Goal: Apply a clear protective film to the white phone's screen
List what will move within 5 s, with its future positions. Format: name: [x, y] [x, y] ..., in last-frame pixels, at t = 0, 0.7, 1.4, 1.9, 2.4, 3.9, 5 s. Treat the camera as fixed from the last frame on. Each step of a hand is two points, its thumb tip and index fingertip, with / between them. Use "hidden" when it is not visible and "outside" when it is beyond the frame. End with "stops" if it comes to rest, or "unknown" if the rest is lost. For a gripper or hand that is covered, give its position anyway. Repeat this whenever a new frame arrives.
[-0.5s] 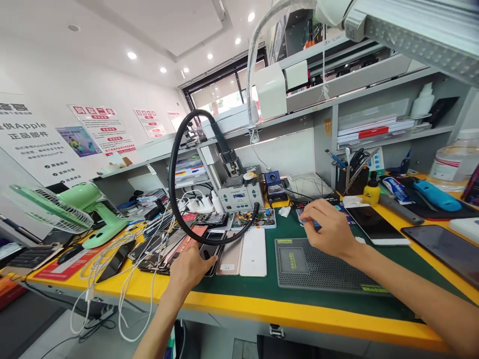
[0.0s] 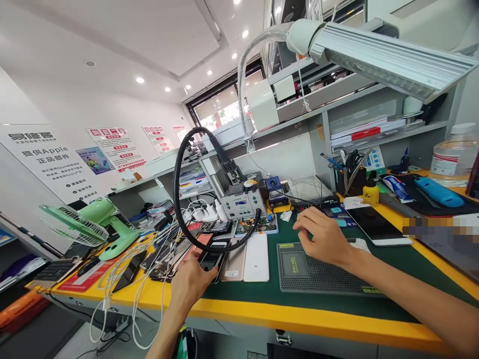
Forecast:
white smartphone: [211, 259] [225, 276] [302, 245] [305, 264] [306, 266] [309, 270] [309, 270]
small white cleaning wipe: [360, 245] [360, 245] [360, 245] [360, 245] [360, 245] [305, 249] [299, 253]
left hand: [213, 265]/[200, 257] [230, 289]/[206, 271] [264, 216]/[267, 216] [275, 241]/[281, 241] [281, 276]/[286, 254] [302, 251]/[302, 241] [293, 248]/[296, 254]
right hand: [303, 227]/[297, 233] [280, 244]/[276, 250] [294, 233]/[298, 241] [293, 248]/[307, 258] [298, 238]/[299, 247] [305, 238]/[313, 240] [310, 246]/[310, 250]

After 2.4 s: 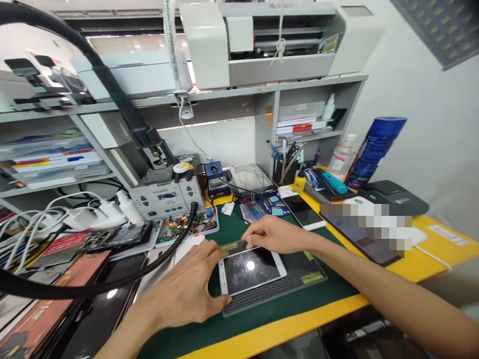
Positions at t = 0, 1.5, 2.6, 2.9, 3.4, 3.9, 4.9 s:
small white cleaning wipe: [308, 255] [260, 261] [250, 263] [249, 265] [248, 266] [247, 261] [252, 275]
left hand: [224, 297]/[230, 260] [256, 264]/[251, 244] [240, 256]/[243, 261] [232, 273]/[248, 270] [236, 258]/[237, 257] [240, 263]/[241, 266] [243, 275]/[237, 288]
right hand: [246, 239]/[245, 248] [261, 245]/[266, 244] [261, 249]/[260, 254] [266, 261]/[265, 268] [251, 256]/[254, 256] [253, 256]/[253, 260] [257, 271]/[261, 276]

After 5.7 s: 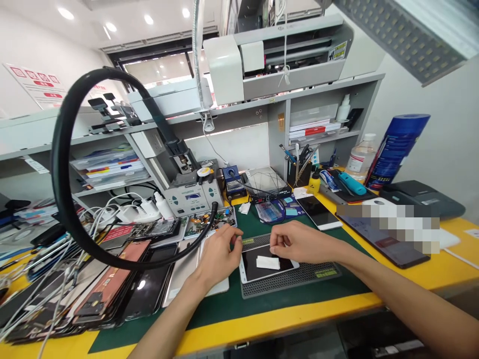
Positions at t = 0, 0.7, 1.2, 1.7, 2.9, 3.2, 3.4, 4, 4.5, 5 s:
small white cleaning wipe: [268, 262] [272, 263] [278, 263] [284, 254] [237, 266] [261, 260] [283, 257] [281, 246] [289, 255] [288, 261]
left hand: [238, 238]/[242, 238] [227, 236]/[233, 237] [231, 244]/[236, 244] [246, 291]/[244, 260] [243, 290]/[244, 244] [244, 289]/[243, 255] [244, 288]/[243, 258] [243, 283]/[244, 261] stops
right hand: [275, 252]/[278, 255] [280, 278]/[270, 268] [301, 294]/[273, 270] [315, 302]/[279, 261] [255, 316]/[232, 267] [282, 308]/[255, 268] [304, 304]/[275, 265] [298, 276]/[275, 250] [309, 285]/[283, 260] [316, 297]/[282, 271]

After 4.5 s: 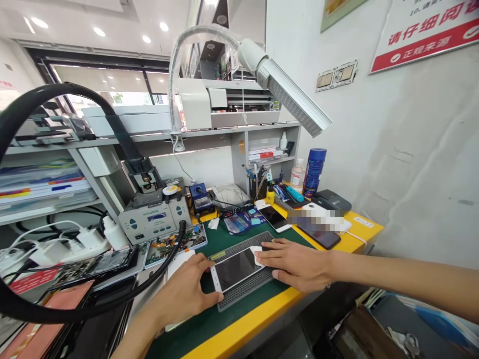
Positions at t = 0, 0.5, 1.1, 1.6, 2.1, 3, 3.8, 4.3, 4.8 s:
small white cleaning wipe: [257, 255] [257, 260] [217, 283] [211, 273] [228, 257] [264, 260] [251, 248] [226, 255] [248, 249]
left hand: [220, 293]/[217, 274] [221, 292]/[217, 273] [199, 283]/[214, 277] [199, 273]/[214, 265] [202, 270]/[215, 262] [217, 293]/[215, 269] [218, 293]/[215, 273] [217, 294]/[216, 270] [217, 293]/[212, 276]
right hand: [274, 276]/[252, 261] [280, 283]/[253, 270] [237, 305]/[217, 296] [225, 302]/[205, 282] [239, 280]/[222, 265] [285, 287]/[260, 269] [266, 266]/[246, 256] [237, 274]/[221, 265] [262, 268]/[245, 259]

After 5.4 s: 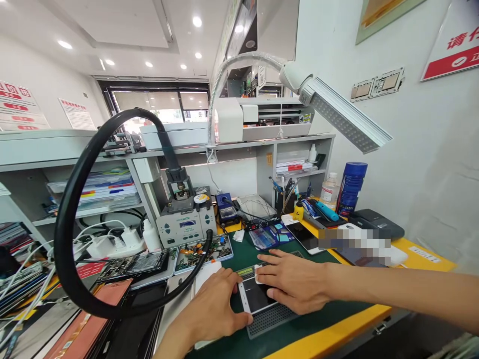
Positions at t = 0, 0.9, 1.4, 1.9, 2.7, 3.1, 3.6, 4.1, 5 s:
small white cleaning wipe: [259, 273] hidden hidden [268, 275] [242, 287] [284, 279] [290, 280] [287, 275] [276, 277]
left hand: [248, 318]/[241, 294] [248, 320]/[241, 294] [249, 320]/[242, 292] [249, 320]/[241, 292] [248, 321]/[242, 280] [251, 321]/[242, 289] [250, 319]/[241, 293] stops

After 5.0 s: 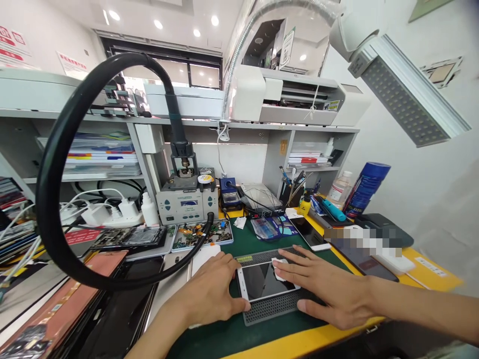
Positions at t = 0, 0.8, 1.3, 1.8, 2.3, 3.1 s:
small white cleaning wipe: [279, 270] [239, 276] [280, 268] [285, 266] [300, 285] [289, 281]
left hand: [249, 305]/[241, 282] [244, 307]/[244, 266] [250, 309]/[243, 274] stops
right hand: [305, 312]/[274, 272] [255, 324]/[231, 277] [296, 311]/[270, 270] [303, 300]/[278, 267] [326, 329]/[292, 286] [315, 322]/[282, 284]

